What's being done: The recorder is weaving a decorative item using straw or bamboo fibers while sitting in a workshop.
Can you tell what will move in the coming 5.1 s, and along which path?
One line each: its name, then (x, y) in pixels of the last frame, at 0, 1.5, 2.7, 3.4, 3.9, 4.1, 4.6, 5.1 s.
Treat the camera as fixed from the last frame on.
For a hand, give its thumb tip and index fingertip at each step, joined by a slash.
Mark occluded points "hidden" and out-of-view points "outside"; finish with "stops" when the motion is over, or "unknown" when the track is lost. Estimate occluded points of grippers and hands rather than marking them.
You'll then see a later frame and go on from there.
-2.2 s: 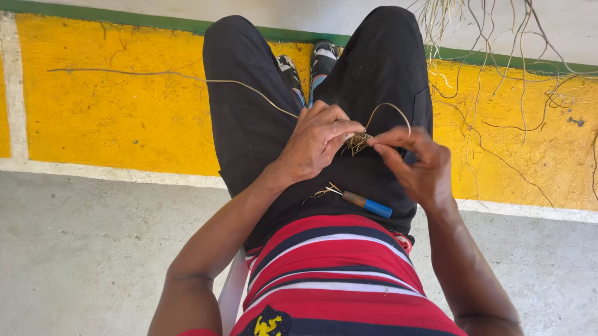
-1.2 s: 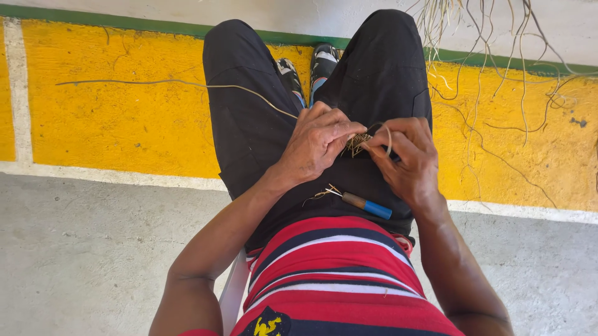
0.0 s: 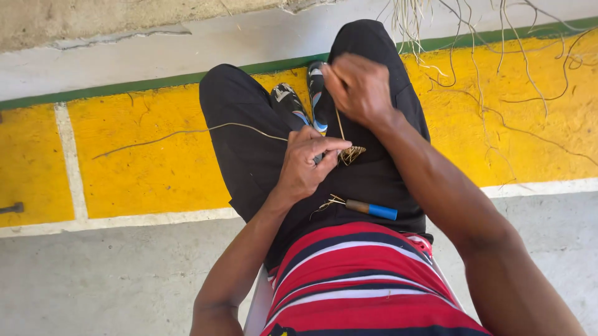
left hand: (337, 154)/(347, 144) (338, 143)/(345, 128) (344, 160)/(342, 151) (336, 153)/(335, 145) (334, 156)/(344, 145) (337, 161)/(348, 151) (329, 162)/(339, 150) (333, 159)/(340, 150)
right hand: (323, 68)/(344, 83) (353, 145)/(355, 139) (352, 154)/(352, 148) (345, 143)/(342, 136) (359, 157)/(357, 146) (345, 141)/(345, 135) (337, 123)/(331, 125) (342, 147)/(335, 141)

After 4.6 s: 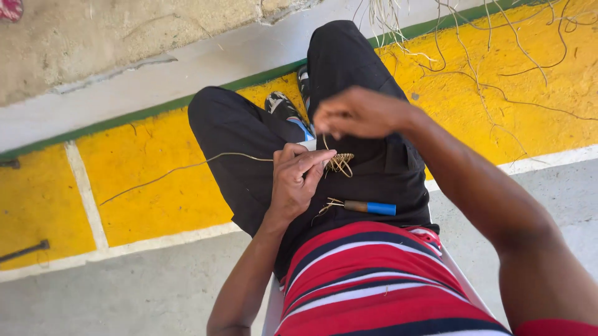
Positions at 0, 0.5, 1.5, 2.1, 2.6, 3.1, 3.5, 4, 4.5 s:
small woven straw piece with trailing fibers: (338, 161) (339, 159) (324, 155) (329, 156) (332, 156) (327, 155) (330, 152) (338, 146) (333, 147)
left hand: (325, 165)/(333, 152) (329, 162)/(334, 152) (317, 158)/(313, 146) (315, 172)/(306, 165) (326, 165)/(306, 162) (332, 161)/(307, 163) (324, 163)/(313, 154) (328, 148)/(331, 139) (326, 143)/(332, 135)
right hand: (328, 126)/(322, 128) (336, 148)/(328, 144) (315, 101)/(321, 96) (348, 164)/(344, 156) (351, 159)/(347, 152) (349, 158)/(348, 150) (350, 157)/(350, 141) (342, 126)/(336, 115) (379, 94)/(380, 96)

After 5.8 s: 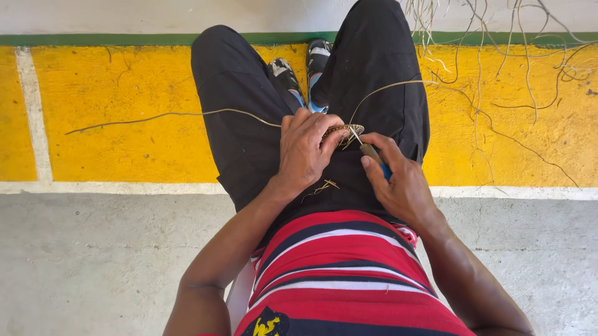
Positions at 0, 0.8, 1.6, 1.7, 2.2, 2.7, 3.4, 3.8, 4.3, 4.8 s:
blue-handled awl: (375, 158) (373, 164) (367, 188) (368, 200) stops
right hand: (365, 160)/(366, 137) (363, 164)/(361, 141) (353, 194)/(350, 171) (361, 158)/(362, 143) (448, 117)/(449, 118) (350, 142)/(356, 136) (347, 137)/(354, 129) (371, 113)/(367, 110) (356, 87)/(348, 79) (315, 55)/(334, 68)

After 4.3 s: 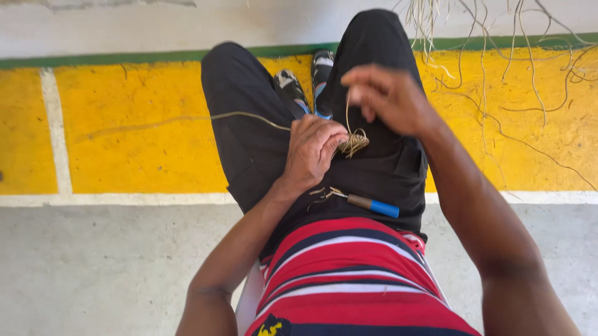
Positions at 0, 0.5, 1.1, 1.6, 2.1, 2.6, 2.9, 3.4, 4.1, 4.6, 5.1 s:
small woven straw piece with trailing fibers: (352, 143) (350, 144) (355, 145) (350, 143) (350, 144) (352, 145) (350, 147) (348, 150) (346, 153) (350, 156) (348, 152)
left hand: (346, 139)/(343, 134) (343, 140)/(342, 136) (349, 144)/(352, 132) (340, 142)/(354, 131) (352, 146)/(352, 132) (353, 148)/(355, 131) (351, 149)/(354, 131) (342, 151)/(353, 134) (337, 162)/(335, 152) (340, 161)/(343, 156) (342, 148)/(341, 141)
right hand: (355, 92)/(347, 85) (313, 63)/(333, 75) (383, 203)/(369, 168) (374, 164)/(373, 157) (361, 151)/(364, 144) (362, 146)/(364, 141) (357, 146)/(357, 141) (356, 149)/(357, 146) (363, 161)/(363, 153) (356, 130)/(356, 123) (367, 142)/(363, 131)

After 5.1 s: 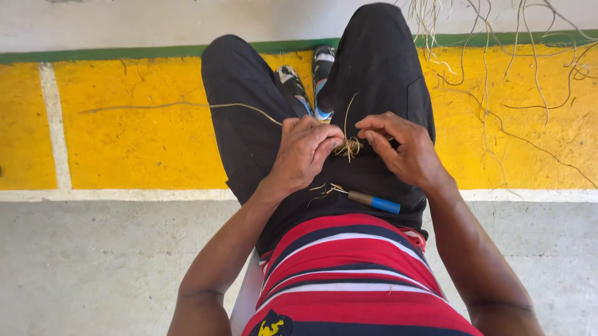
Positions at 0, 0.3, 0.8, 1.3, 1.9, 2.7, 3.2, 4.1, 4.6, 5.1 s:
right hand: (367, 136)/(363, 124) (371, 131)/(367, 123) (351, 160)/(349, 154) (377, 127)/(372, 129) (324, 99)/(343, 106) (344, 78)/(357, 83) (367, 152)/(371, 147) (344, 127)/(343, 123) (358, 118)/(365, 142) (386, 172)/(375, 157)

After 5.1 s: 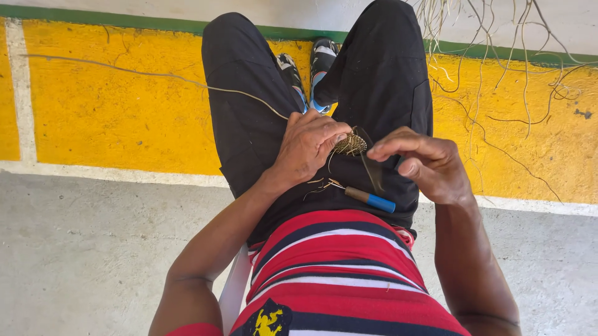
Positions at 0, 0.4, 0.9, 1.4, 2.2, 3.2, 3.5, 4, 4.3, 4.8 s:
left hand: (341, 136)/(349, 130) (341, 141)/(354, 133) (344, 139)/(354, 129) (345, 138)/(354, 130) (345, 149)/(344, 141) (343, 149)/(343, 145) (337, 142)/(339, 136) (331, 158)/(345, 149) (332, 158)/(346, 147) (334, 151)/(345, 140)
right hand: (392, 168)/(383, 152) (393, 144)/(376, 144) (365, 146)/(371, 138) (364, 143)/(368, 139) (373, 130)/(371, 123) (331, 88)/(346, 92) (386, 123)/(389, 109) (364, 152)/(361, 142) (360, 154)/(357, 145) (369, 146)/(365, 135)

